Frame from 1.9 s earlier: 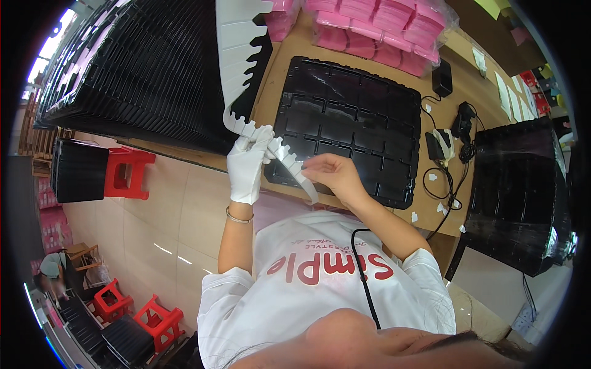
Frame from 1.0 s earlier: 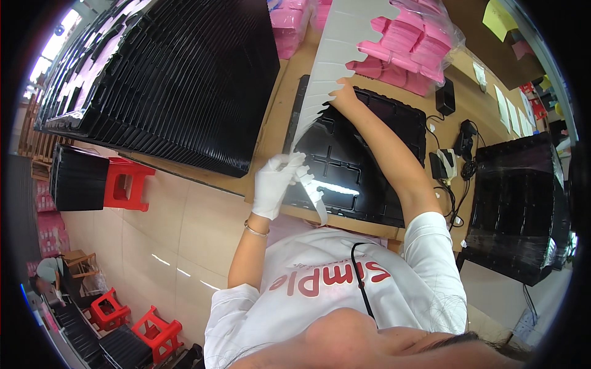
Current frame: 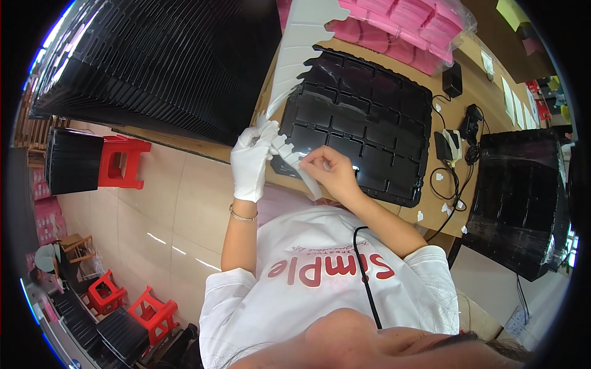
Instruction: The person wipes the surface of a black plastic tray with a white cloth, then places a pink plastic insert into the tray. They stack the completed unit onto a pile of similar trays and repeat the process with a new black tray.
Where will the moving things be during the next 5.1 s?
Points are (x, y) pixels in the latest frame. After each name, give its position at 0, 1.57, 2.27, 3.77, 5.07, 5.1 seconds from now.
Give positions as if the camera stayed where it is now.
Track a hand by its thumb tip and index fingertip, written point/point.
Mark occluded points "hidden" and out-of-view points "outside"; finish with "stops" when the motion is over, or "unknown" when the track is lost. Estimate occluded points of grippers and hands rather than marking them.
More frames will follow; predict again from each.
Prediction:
long white strip of adhesive tabs: (284, 81) (293, 86) (272, 74) (286, 75) (330, 80) (327, 80)
small white adhesive tab: hidden (300, 157) (360, 80) hidden hidden hidden
left hand: (271, 129)/(272, 126) (280, 133)/(280, 129) (303, 129)/(300, 129) (308, 121)/(306, 123) (332, 130)/(328, 124) (331, 130)/(328, 123)
right hand: (304, 168)/(306, 162) (302, 165)/(304, 160) (362, 81)/(366, 82) (337, 149)/(340, 143) (344, 143)/(343, 140) (341, 145)/(343, 142)

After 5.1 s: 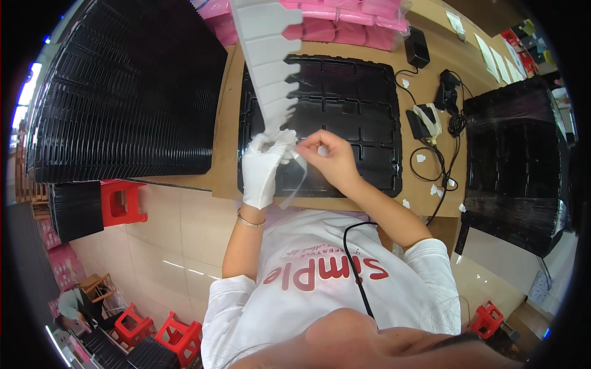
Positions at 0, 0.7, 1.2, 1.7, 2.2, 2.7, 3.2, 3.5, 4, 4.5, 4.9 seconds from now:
long white strip of adhesive tabs: (271, 88) (209, 91) (211, 93) (227, 84) (233, 83) (231, 85) (234, 85) (230, 86) (236, 87) (241, 88) (260, 100)
small white adhesive tab: (294, 152) (374, 75) (373, 78) (375, 76) (375, 75) (373, 78) (374, 77) (373, 80) (373, 78) (371, 122) hidden
left hand: (286, 138)/(283, 130) (265, 132)/(265, 129) (262, 135)/(260, 136) (262, 133)/(258, 134) (265, 136)/(262, 134) (263, 138)/(259, 137) (264, 137)/(263, 136) (262, 141)/(258, 139) (264, 141)/(260, 138) (262, 142)/(259, 139) (268, 157)/(266, 159)
right hand: (300, 150)/(302, 146) (375, 73)/(379, 73) (372, 77)/(376, 78) (375, 76)/(382, 75) (374, 74)/(380, 74) (372, 76)/(379, 74) (374, 77)/(378, 76) (375, 78)/(378, 78) (373, 77)/(381, 78) (373, 116)/(371, 114) (286, 163)/(286, 161)

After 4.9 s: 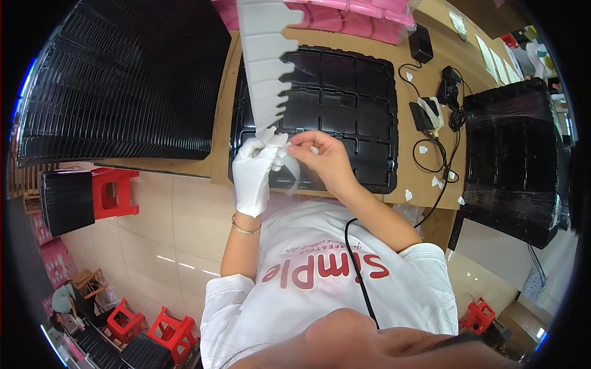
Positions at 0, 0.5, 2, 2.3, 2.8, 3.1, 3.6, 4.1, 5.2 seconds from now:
long white strip of adhesive tabs: (266, 83) (223, 112) (275, 103) (262, 113) (244, 126) (265, 109) (329, 111) (316, 124) (141, 173)
small white adhesive tab: (286, 147) (300, 172) hidden hidden hidden hidden hidden hidden hidden
small white adhesive tab: hidden hidden hidden hidden hidden hidden (336, 167) (371, 172) hidden
left hand: (272, 141)/(270, 144) (261, 156)/(260, 162) (298, 152)/(294, 149) (302, 156)/(296, 151) (300, 157)/(293, 150) (302, 155)/(296, 150) (335, 160)/(330, 157) (329, 158)/(323, 155) (279, 208)/(277, 203)
right hand: (291, 148)/(290, 147) (305, 171)/(306, 166) (343, 167)/(346, 164) (341, 162)/(347, 159) (340, 164)/(347, 161) (339, 174)/(343, 172) (338, 169)/(339, 168) (377, 172)/(380, 170) (424, 230)/(425, 230)

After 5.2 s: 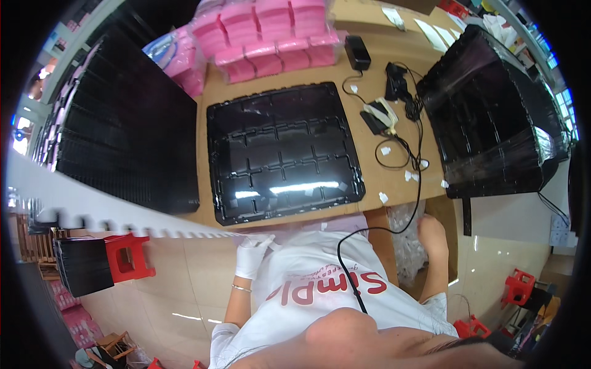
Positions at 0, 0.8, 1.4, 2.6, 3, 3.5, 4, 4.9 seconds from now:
long white strip of adhesive tabs: (139, 218) (185, 145) stops
pink slotted foam insert: hidden outside (259, 52) (283, 120) (280, 147) (259, 67) (272, 118) (279, 150)
left hand: (272, 243)/(270, 239) (245, 252)/(240, 247) (190, 128)/(211, 118) (221, 145)/(230, 133) (234, 174)/(225, 156) (192, 91)/(176, 65) (229, 157)/(210, 140) (231, 191)/(211, 172)
right hand: (418, 226)/(420, 225) (277, 5)/(279, 2) (288, 112)/(289, 102) (332, 105)/(331, 92) (340, 161)/(335, 142) (343, 52)/(337, 30) (340, 141)/(336, 127) (344, 175)/(341, 165)

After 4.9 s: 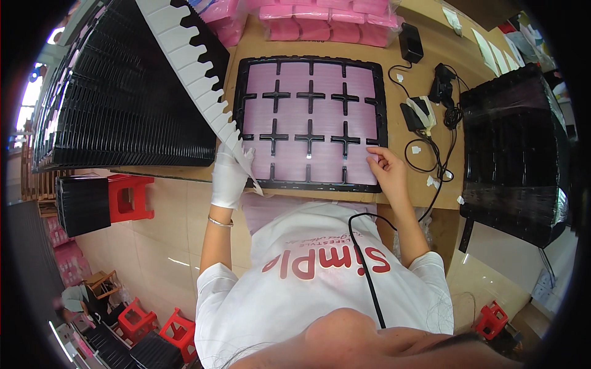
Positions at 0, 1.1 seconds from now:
left hand: (251, 152)/(233, 128) (270, 77)/(258, 63)
right hand: (369, 161)/(369, 151) (353, 78)/(364, 67)

